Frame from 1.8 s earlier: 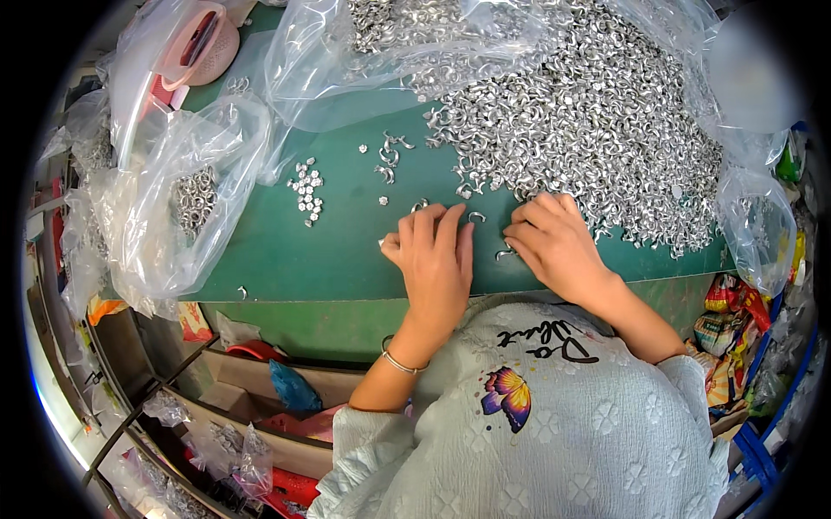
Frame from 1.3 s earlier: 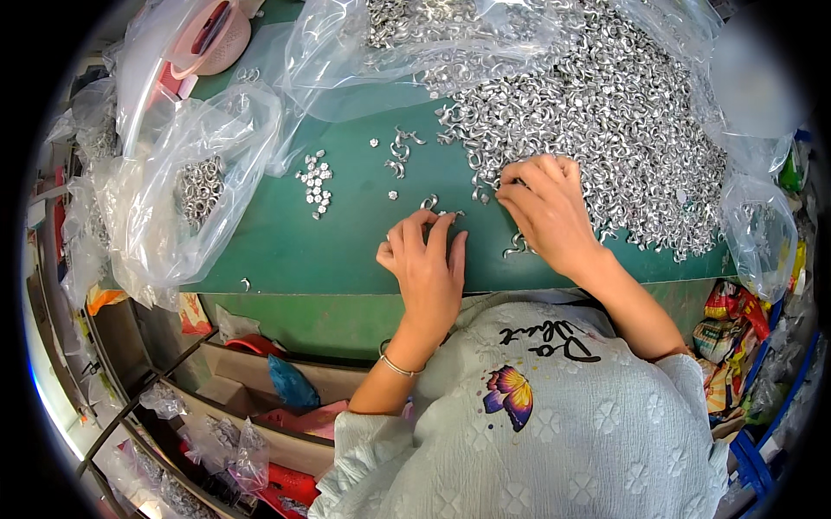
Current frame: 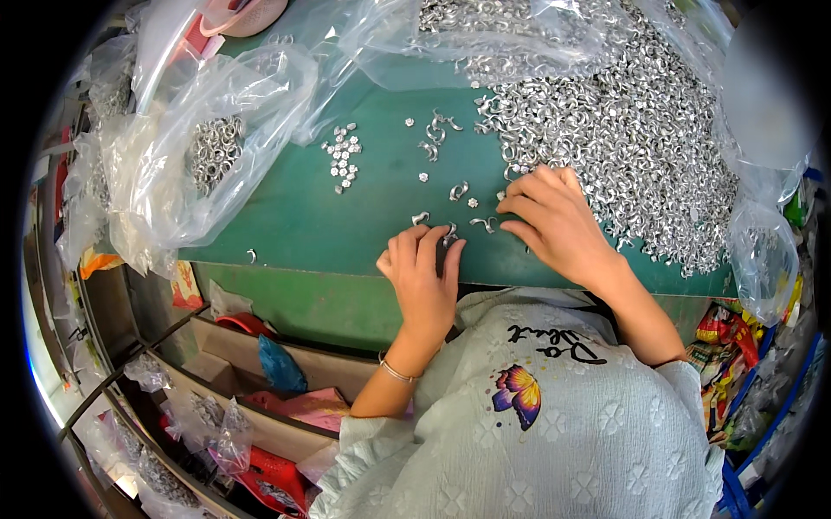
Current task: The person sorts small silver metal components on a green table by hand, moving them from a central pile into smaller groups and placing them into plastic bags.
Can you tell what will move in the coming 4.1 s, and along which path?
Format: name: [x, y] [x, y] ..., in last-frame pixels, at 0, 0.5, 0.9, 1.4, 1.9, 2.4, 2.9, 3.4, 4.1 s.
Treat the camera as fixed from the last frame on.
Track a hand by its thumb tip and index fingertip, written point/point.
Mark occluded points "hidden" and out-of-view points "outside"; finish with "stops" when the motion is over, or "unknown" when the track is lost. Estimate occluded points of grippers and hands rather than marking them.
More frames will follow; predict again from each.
bunch of curved silver metal pieces: [449, 236] [451, 233] [454, 234] [459, 230] [445, 221] [379, 226] [387, 224] [386, 222] [377, 221]
small clump of silver metal pieces: [436, 134] [436, 134] [436, 134] [436, 134] [436, 134] [436, 134] [436, 134] [444, 173] hidden
left hand: [459, 245]/[447, 225] [421, 249]/[430, 220] [444, 244]/[437, 218] [449, 226]/[443, 215] [459, 244]/[455, 228] [400, 219]/[377, 195] [415, 235]/[395, 210] [403, 219]/[390, 199] [401, 232]/[393, 210]
right hand: [503, 227]/[507, 216] [477, 241]/[477, 230] [484, 218]/[461, 205] [478, 222]/[468, 202] [506, 235]/[509, 222] [501, 224]/[505, 209] [438, 248]/[437, 236] [460, 171]/[450, 161] [472, 176]/[471, 167]

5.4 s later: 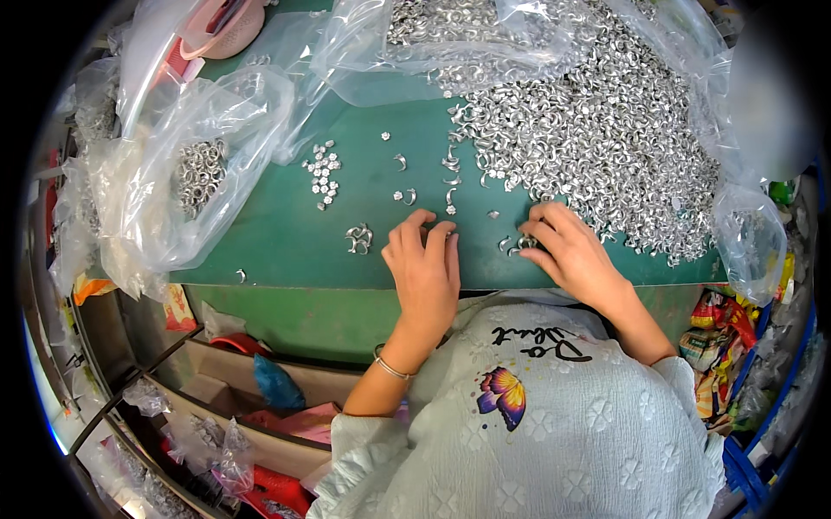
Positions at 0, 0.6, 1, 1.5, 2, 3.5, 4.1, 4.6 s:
left hand: [454, 240]/[455, 223] [454, 243]/[455, 227] [416, 237]/[413, 220] [422, 211]/[417, 192] [423, 216]/[413, 198] [394, 254]/[377, 233] [441, 258]/[427, 246] [416, 249]/[411, 241]
right hand: [530, 253]/[528, 231] [516, 244]/[514, 230] [511, 219]/[499, 209] [485, 168]/[481, 159] [509, 217]/[509, 204] [420, 230]/[415, 217] [445, 216]/[424, 205] [444, 231]/[426, 220]

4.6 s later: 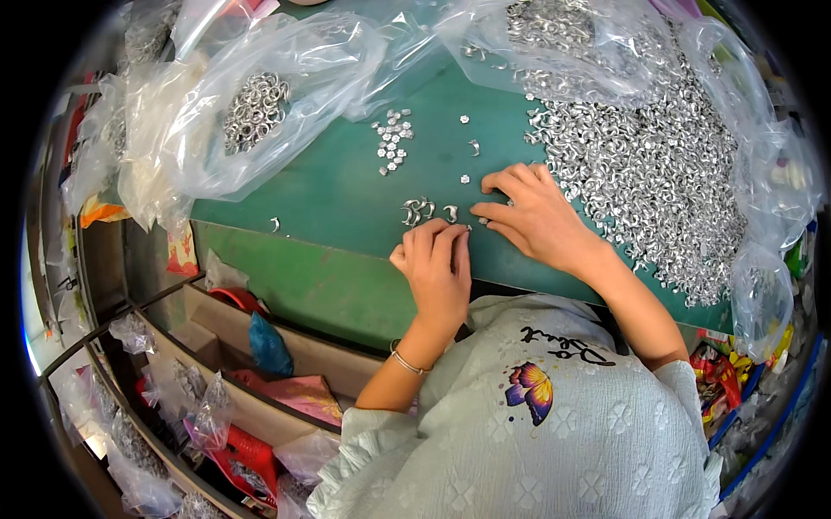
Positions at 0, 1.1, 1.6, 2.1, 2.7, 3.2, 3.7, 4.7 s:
left hand: [464, 236]/[462, 226] [471, 206]/[470, 185] [429, 221]/[412, 195] [438, 225]/[403, 191] [439, 215]/[434, 193] [497, 206]/[497, 181] [477, 220]/[469, 196] [480, 235]/[480, 215]
right hand: [495, 224]/[482, 209] [505, 181]/[498, 164] [496, 160]/[498, 146] [459, 225]/[448, 203] [521, 245]/[516, 195] [524, 221]/[519, 188] [526, 197]/[523, 177] [513, 216]/[518, 195]

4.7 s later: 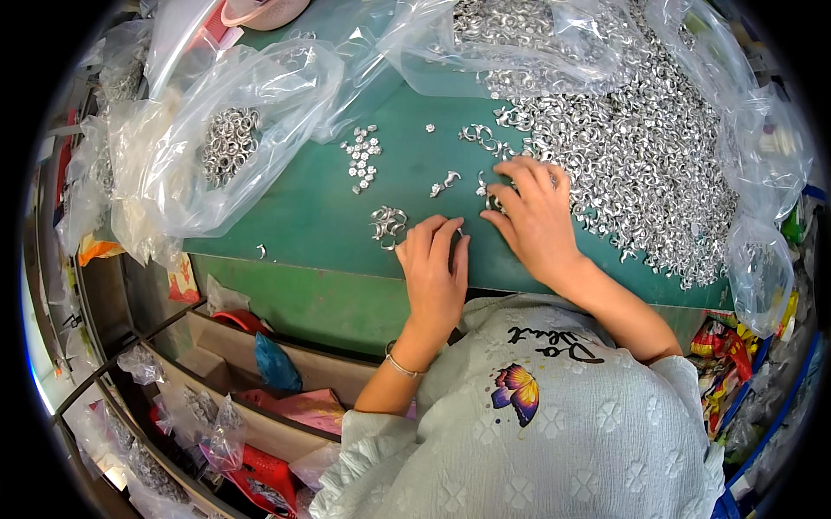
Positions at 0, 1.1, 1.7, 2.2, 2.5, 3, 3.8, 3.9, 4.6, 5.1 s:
bunch of curved silver metal pieces: [388, 226] [388, 226] [388, 226] [388, 226] [388, 226] [388, 226] [388, 226] [388, 226] [388, 226] [410, 228]
handful of silver metal pieces: hidden [511, 199] [567, 257] [559, 259] [540, 257] [540, 257] hidden hidden hidden hidden
left hand: [461, 241]/[458, 221] [496, 255]/[486, 222] [511, 262]/[520, 244] [516, 270]/[544, 244] [504, 215]/[516, 192] [490, 249]/[488, 224] [456, 216]/[453, 201] [458, 229]/[457, 215] [501, 250]/[495, 227] [437, 221]/[426, 206]
right hand: [493, 217]/[495, 197] [526, 217]/[523, 202] [588, 253]/[585, 237] [562, 273]/[561, 244] [543, 234]/[549, 220] [527, 210]/[518, 192] [513, 218]/[507, 199] [515, 228]/[510, 207] [516, 234]/[515, 217] [549, 232]/[542, 213]

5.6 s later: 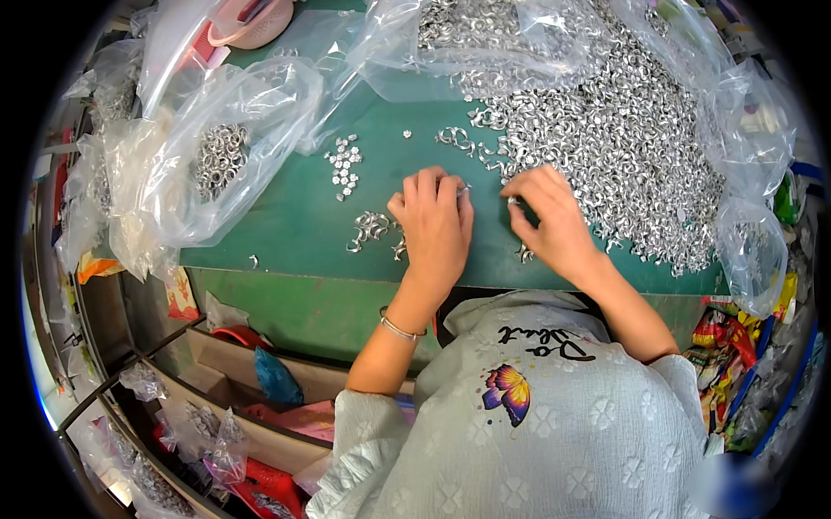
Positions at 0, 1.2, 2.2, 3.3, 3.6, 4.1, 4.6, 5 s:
left hand: [463, 196]/[459, 184] [430, 189]/[427, 183] [467, 234]/[468, 221] [485, 231]/[489, 217] [475, 234]/[476, 222] [461, 240]/[462, 229] [463, 241]/[463, 226] [469, 242]/[477, 217]
right hand: [518, 206]/[512, 193] [504, 180]/[498, 162] [515, 239]/[513, 222] [525, 209]/[524, 198] [519, 230]/[520, 220] [501, 248]/[493, 227] [496, 209]/[499, 203] [522, 211]/[519, 198]

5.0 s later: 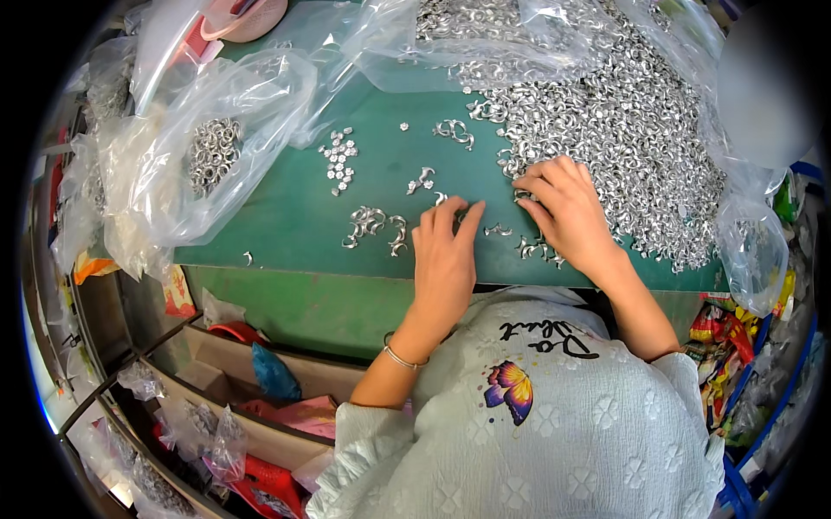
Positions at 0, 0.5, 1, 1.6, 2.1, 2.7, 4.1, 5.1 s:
small silver metal piece: hidden [497, 187] [484, 187] [496, 191] [493, 192] [499, 186] [749, 279] hidden
left hand: [468, 236]/[476, 211] [461, 247]/[465, 230] [462, 247]/[464, 230] [451, 243]/[452, 225] [430, 242]/[428, 221] [468, 260]/[473, 244] [427, 209]/[429, 192] [482, 204]/[489, 203]
right hand: [522, 205]/[519, 192] [504, 198]/[502, 186] [491, 186]/[495, 181] [504, 245]/[503, 231] [495, 202]/[497, 187] [509, 194]/[513, 187] [749, 287]/[749, 281] [524, 219]/[524, 205]

